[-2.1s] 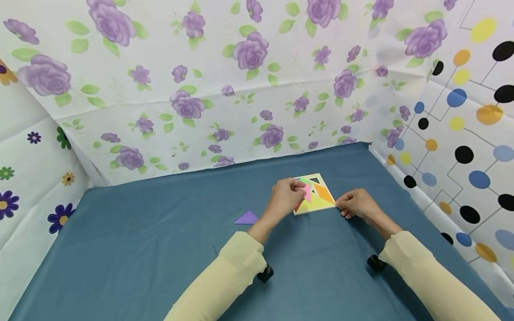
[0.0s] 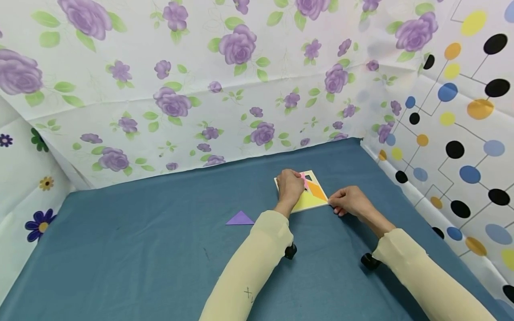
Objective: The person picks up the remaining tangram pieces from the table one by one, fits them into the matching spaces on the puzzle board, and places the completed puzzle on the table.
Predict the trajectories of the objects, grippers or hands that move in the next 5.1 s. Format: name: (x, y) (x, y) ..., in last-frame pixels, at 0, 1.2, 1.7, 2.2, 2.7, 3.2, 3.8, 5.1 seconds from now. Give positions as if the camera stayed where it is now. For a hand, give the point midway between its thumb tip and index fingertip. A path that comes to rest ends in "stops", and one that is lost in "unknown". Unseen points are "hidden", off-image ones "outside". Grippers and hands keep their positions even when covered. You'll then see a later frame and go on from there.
left hand: (297, 178) (296, 180) (297, 180) (298, 189) (298, 191) (300, 192) (299, 194) (290, 193)

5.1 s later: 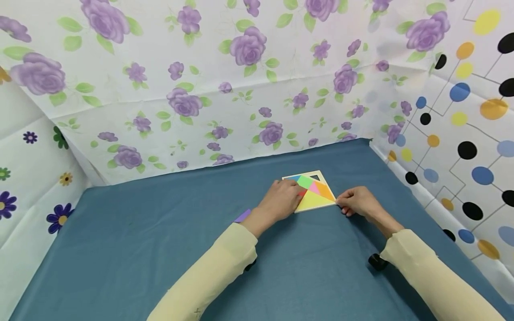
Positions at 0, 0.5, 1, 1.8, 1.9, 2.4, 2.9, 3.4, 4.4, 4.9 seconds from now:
left hand: (298, 192) (279, 196) (262, 197) (244, 205) (243, 206) (236, 212) (238, 216) stops

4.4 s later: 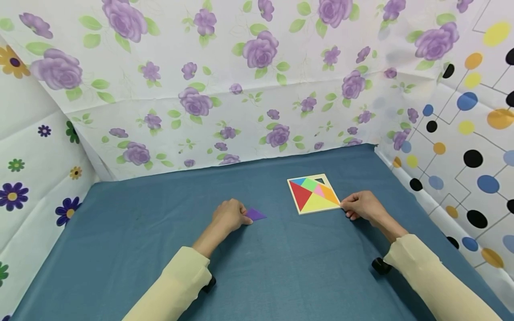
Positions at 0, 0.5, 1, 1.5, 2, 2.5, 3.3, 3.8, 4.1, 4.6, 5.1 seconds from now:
purple triangle tangram piece: (255, 215) (253, 213) (256, 212) (267, 210) (277, 204) (284, 191) (298, 181) (305, 176) (309, 174) (315, 170) (317, 169)
left hand: (244, 218) (243, 216) (247, 206) (256, 203) (266, 197) (272, 186) (286, 176) (293, 172) (296, 170) (302, 166) (304, 165)

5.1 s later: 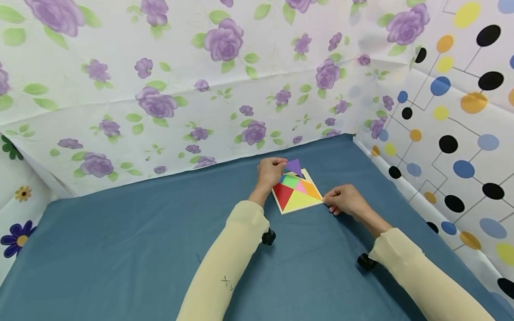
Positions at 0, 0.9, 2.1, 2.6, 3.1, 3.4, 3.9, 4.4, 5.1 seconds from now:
purple triangle tangram piece: (295, 167) (300, 169) (302, 174) stops
left hand: (283, 162) (289, 163) (288, 168) (289, 169) (288, 170) (288, 170) (287, 169) (294, 179) (296, 185)

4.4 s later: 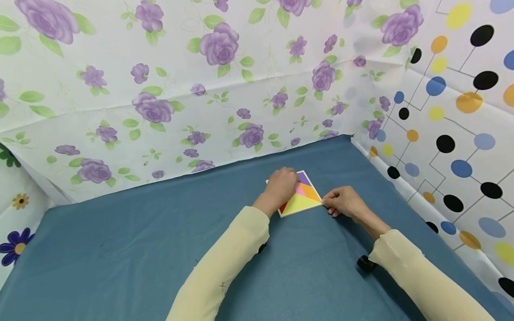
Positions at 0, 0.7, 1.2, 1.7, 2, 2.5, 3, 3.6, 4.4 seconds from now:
left hand: (292, 181) (294, 187) (294, 187) (293, 183) (293, 183) (289, 180) (282, 180) (268, 183) unknown

